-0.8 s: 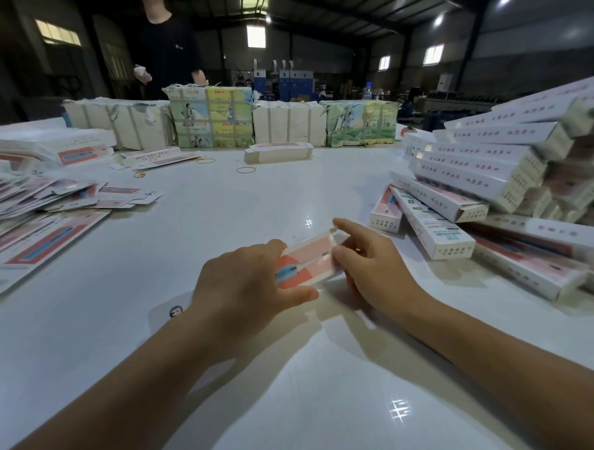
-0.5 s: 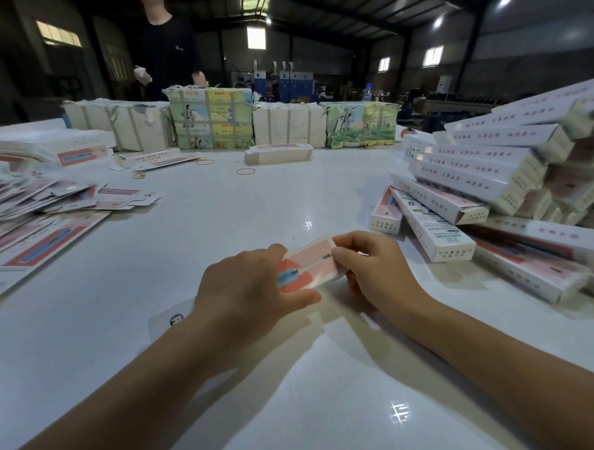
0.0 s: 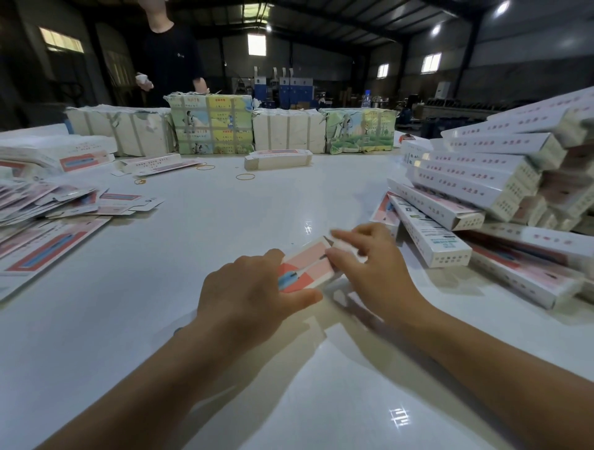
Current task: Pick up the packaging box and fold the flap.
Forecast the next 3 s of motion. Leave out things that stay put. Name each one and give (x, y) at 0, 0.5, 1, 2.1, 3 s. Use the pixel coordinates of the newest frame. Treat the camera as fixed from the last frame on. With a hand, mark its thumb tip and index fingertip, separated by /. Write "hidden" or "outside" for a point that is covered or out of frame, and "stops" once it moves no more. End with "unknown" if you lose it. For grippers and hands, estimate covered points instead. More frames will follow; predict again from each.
pink and white toothbrush packaging box: (271, 286) (273, 286) (260, 279) (261, 280) (242, 280)
left hand: (322, 288)/(289, 266) (327, 285)/(292, 269) (313, 276)/(284, 230) (299, 297)/(272, 247) (294, 288)/(266, 249)
right hand: (328, 244)/(329, 222) (331, 245)/(321, 256) (334, 231)/(314, 231) (342, 251)/(309, 240) (301, 281)/(288, 239)

